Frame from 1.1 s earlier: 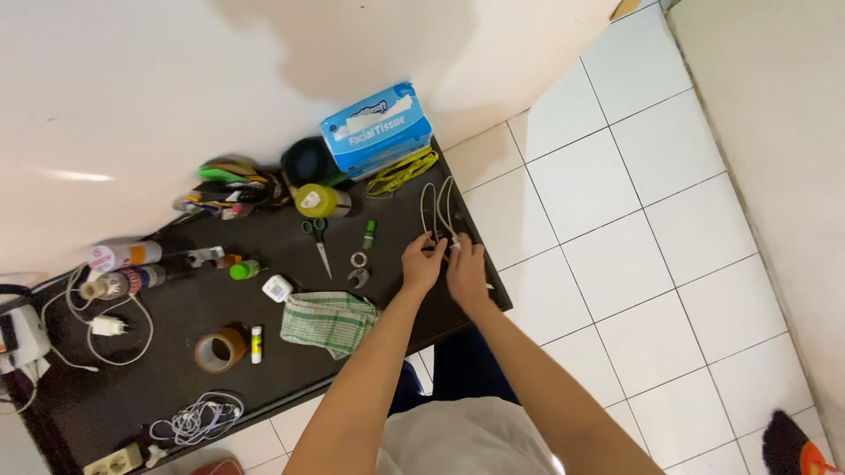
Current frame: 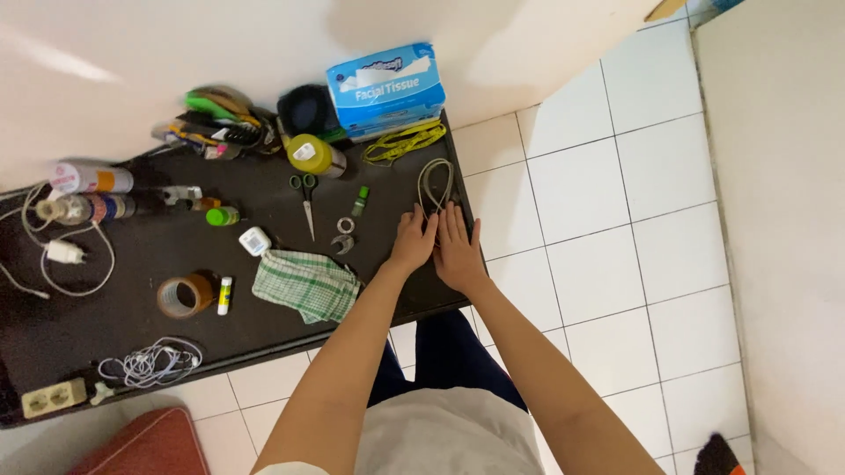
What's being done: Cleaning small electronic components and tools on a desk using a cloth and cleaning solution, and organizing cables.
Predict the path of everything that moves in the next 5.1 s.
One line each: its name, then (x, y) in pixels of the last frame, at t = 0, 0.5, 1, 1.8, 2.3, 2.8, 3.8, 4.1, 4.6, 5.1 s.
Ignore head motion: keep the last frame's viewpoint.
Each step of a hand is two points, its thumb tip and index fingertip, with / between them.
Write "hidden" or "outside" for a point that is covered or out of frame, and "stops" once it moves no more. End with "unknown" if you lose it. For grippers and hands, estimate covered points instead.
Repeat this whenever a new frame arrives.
white charger with cable: (437, 205) (404, 229) stops
white charger with cable: (70, 257) (70, 257) (70, 257) (71, 277) (37, 327) (8, 342) outside outside outside outside
left hand: (437, 214)/(419, 206) (354, 255)/(348, 229) (138, 332)/(126, 319) (57, 361)/(38, 342) (31, 327)/(48, 328) outside/(1, 353) outside outside outside outside
right hand: (438, 251)/(440, 212) (369, 270)/(339, 245) (135, 336)/(108, 335) (96, 326)/(100, 322) outside outside outside outside outside outside

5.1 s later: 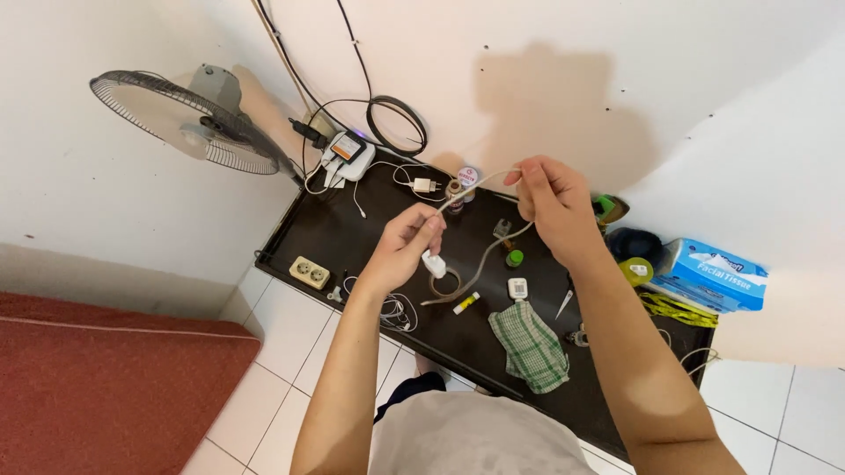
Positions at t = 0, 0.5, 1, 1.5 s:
white charger with cable: (456, 231) (465, 236) (462, 241) (407, 257)
left hand: (435, 217)/(445, 227) (445, 201)/(469, 199) (449, 218)/(467, 238) (380, 198)/(388, 218)
right hand: (531, 161)/(506, 183) (481, 213)/(464, 248) (476, 217)/(471, 211) (489, 283)/(483, 299)

